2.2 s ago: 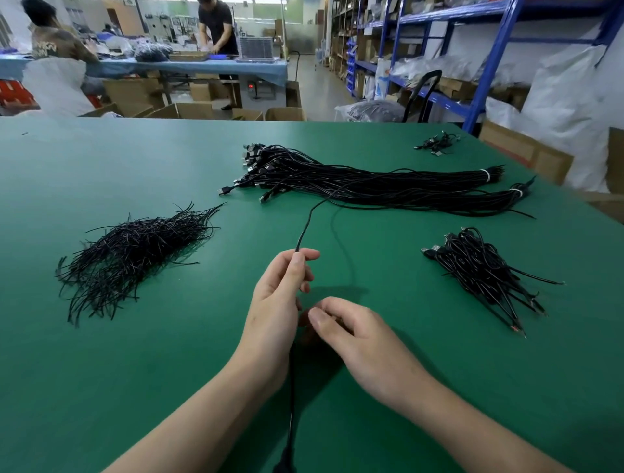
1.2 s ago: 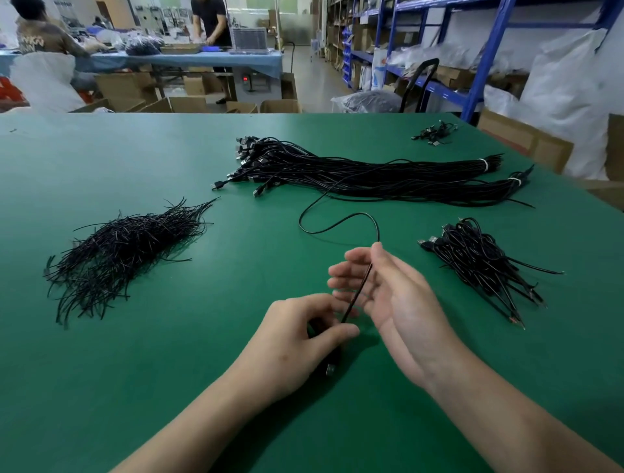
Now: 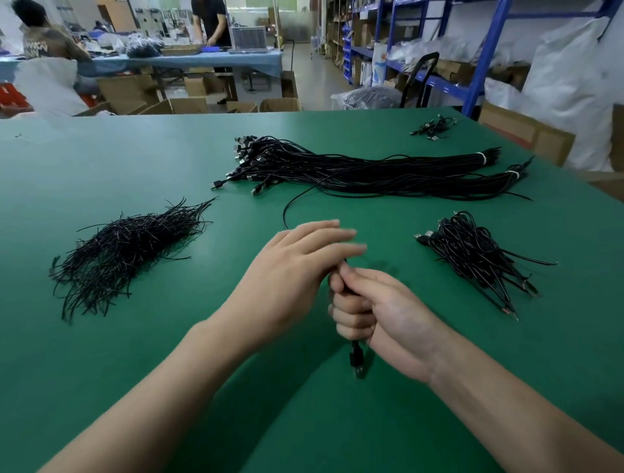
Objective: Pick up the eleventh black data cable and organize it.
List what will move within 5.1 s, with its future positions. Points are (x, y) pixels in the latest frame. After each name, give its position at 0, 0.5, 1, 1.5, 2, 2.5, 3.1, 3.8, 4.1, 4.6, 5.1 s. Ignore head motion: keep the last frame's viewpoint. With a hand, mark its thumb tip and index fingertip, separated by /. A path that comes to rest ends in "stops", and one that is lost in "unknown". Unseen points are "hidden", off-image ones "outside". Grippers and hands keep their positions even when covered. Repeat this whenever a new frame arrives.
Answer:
black USB data cable: (343, 261) (332, 271) (365, 309) (328, 295) (350, 323) (349, 320) (378, 293) (374, 343) (372, 292) (343, 301) (335, 294)
left hand: (328, 262)/(358, 243) (327, 267)/(335, 271) (360, 307)/(359, 309) (344, 294)/(324, 295) (329, 283)/(327, 284) (322, 273)/(320, 281) (353, 309)/(346, 310) (328, 277)/(347, 272) (348, 307)/(343, 331) (335, 298)/(324, 297) (327, 293)/(312, 295)
right hand: (336, 263)/(339, 289) (339, 266)/(352, 298) (377, 235)/(357, 253) (337, 270)/(332, 299) (330, 292)/(331, 332) (328, 288)/(332, 323) (372, 247)/(349, 264) (343, 266)/(338, 289) (374, 241)/(356, 249) (337, 272)/(331, 299) (328, 297)/(329, 333)

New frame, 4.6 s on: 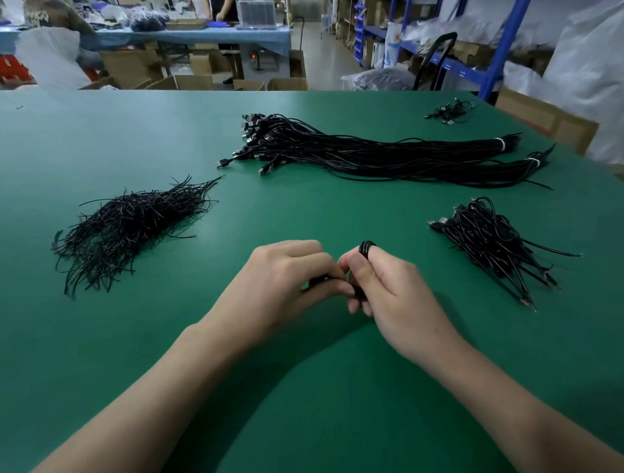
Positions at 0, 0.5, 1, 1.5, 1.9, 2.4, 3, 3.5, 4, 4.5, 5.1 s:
black USB data cable: (357, 285) (348, 277) (348, 281) (346, 280) (343, 276) (347, 286) (328, 310) (356, 297) (361, 293) (348, 265) (367, 272)
left hand: (349, 280)/(336, 279) (341, 275)/(324, 277) (341, 273)/(351, 268) (338, 275)/(337, 274) (335, 272)/(333, 270) (340, 290)/(337, 295) (346, 282)/(365, 304) (345, 299)/(338, 325) (350, 293)/(352, 323) (339, 269)/(357, 269) (357, 272)/(364, 306)
right hand: (351, 254)/(343, 282) (341, 280)/(340, 317) (340, 290)/(346, 320) (343, 282)/(339, 309) (345, 280)/(340, 298) (347, 283)/(348, 287) (338, 285)/(351, 284) (333, 295)/(350, 290) (333, 312)/(360, 261) (352, 268)/(388, 211) (354, 250)/(343, 271)

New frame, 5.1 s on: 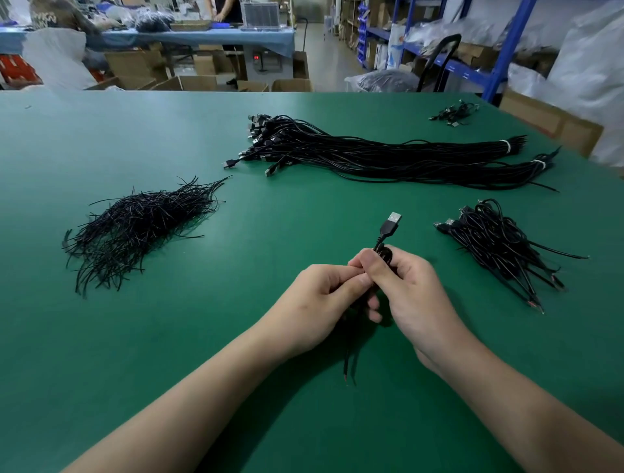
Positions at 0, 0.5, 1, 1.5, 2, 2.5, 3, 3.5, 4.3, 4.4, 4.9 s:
black USB data cable: (375, 273) (401, 280) (387, 268) (382, 262) (381, 285) (364, 292) (366, 283) (360, 293) (355, 292) (354, 279) (354, 279)
black twist tie: hidden hidden hidden hidden (338, 254) (355, 279) (349, 271) (352, 280) (348, 277) (349, 274) (352, 283)
left hand: (366, 273)/(372, 307) (322, 256)/(322, 262) (198, 236)/(201, 227) (187, 232)/(199, 231) (327, 248)/(335, 252) (339, 270)/(361, 275) (337, 268)/(349, 274) (337, 273)/(351, 276) (339, 271)/(337, 275) (342, 275)/(344, 268) (346, 281)/(349, 265)
right hand: (364, 251)/(352, 272) (386, 245)/(384, 268) (365, 260)/(372, 287) (367, 255)/(381, 286) (372, 272)/(370, 279) (347, 273)/(336, 287) (354, 265)/(354, 284) (345, 289)/(338, 297) (343, 279)/(331, 289) (346, 276)/(335, 286) (342, 279)/(330, 288)

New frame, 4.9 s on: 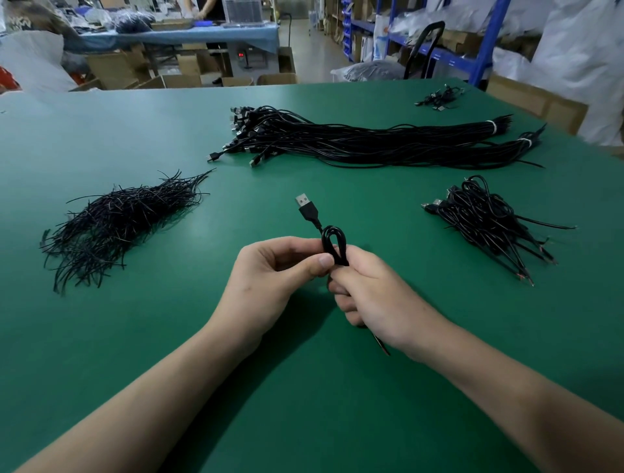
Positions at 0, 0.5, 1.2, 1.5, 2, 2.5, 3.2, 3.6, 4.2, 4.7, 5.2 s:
black USB data cable: (338, 259) (336, 259) (332, 262) (332, 258) (327, 264) (330, 253) (329, 260) (325, 256) (320, 257) (316, 255) (320, 275)
black twist tie: (336, 263) (348, 243) (342, 256) (343, 249) (342, 250) (343, 246) (344, 253) (339, 254) (332, 245) (327, 244) (327, 266)
left hand: (329, 261)/(333, 245) (328, 262)/(323, 235) (329, 259)/(331, 244) (324, 248)/(325, 231) (331, 261)/(329, 235) (325, 256)/(325, 242) (325, 264)/(345, 248) (328, 266)/(340, 251) (328, 253)/(332, 263) (319, 251)/(325, 256) (321, 269)/(327, 286)
right hand: (327, 261)/(315, 271) (323, 260)/(313, 275) (336, 285)/(311, 276) (338, 260)/(306, 267) (325, 268)/(312, 290) (334, 255)/(334, 280) (331, 263)/(341, 287) (329, 260)/(337, 287) (320, 263)/(306, 278) (329, 259)/(330, 252) (327, 267)/(336, 265)

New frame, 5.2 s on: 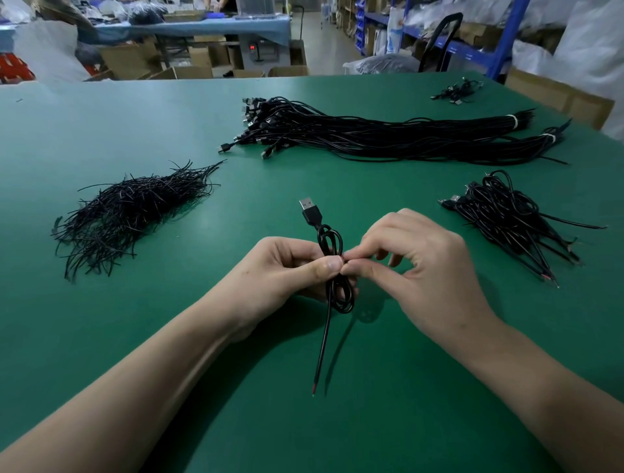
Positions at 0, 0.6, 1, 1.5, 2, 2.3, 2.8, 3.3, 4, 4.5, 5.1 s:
black USB data cable: (335, 268) (342, 262) (354, 245) (346, 263) (350, 246) (357, 243) (350, 258) (359, 247) (354, 250) (360, 242) (356, 253)
black twist tie: (343, 259) (350, 249) (352, 249) (355, 250) (359, 250) (364, 246) hidden hidden (358, 245) stops
left hand: (337, 262)/(342, 280) (343, 257)/(359, 249) (351, 248)/(353, 225) (344, 229)/(340, 281) (366, 256)/(334, 263) (353, 240)/(339, 250) (350, 236)/(337, 271) (360, 242)/(348, 248) (361, 257)/(351, 264) (353, 251)/(349, 241) (351, 246)/(349, 275)
right hand: (344, 260)/(352, 259) (348, 251)/(353, 269) (349, 244)/(355, 259) (354, 240)/(365, 262) (357, 237)/(366, 256) (366, 230)/(369, 258) (355, 233)/(368, 265) (363, 233)/(369, 260) (361, 233)/(377, 265) (361, 236)/(372, 260) (360, 234)/(372, 263)

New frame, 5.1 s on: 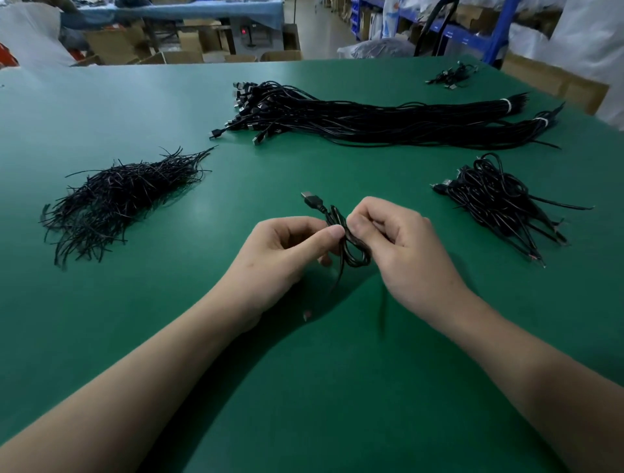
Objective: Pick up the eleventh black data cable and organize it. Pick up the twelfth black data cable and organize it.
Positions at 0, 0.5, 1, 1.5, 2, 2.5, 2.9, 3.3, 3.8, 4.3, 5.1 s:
black USB data cable: (346, 236) (342, 235) (372, 203) (506, 162) (504, 169) stops
black twist tie: (350, 230) (346, 231) (374, 193) hidden hidden hidden hidden hidden hidden hidden hidden
black USB data cable: hidden hidden hidden hidden hidden hidden (301, 115) (310, 112) (353, 112) (339, 140) (320, 122)
left hand: (340, 228)/(339, 257) (336, 236)/(337, 233) (326, 228)/(335, 209) (331, 234)/(341, 227) (296, 172)/(290, 162) (282, 145)/(266, 129) (288, 141)/(284, 144) (284, 118)/(290, 118) (302, 149)/(305, 153) (280, 181)/(282, 193) (313, 110)/(319, 124)
right hand: (349, 217)/(362, 245) (350, 212)/(358, 245) (367, 203)/(365, 225) (501, 158)/(543, 191) (367, 190)/(382, 172) (317, 202)/(323, 182) (317, 202)/(324, 183) (320, 186)/(328, 162) (322, 143)/(340, 120) (326, 141)/(344, 121) (330, 141)/(353, 121)

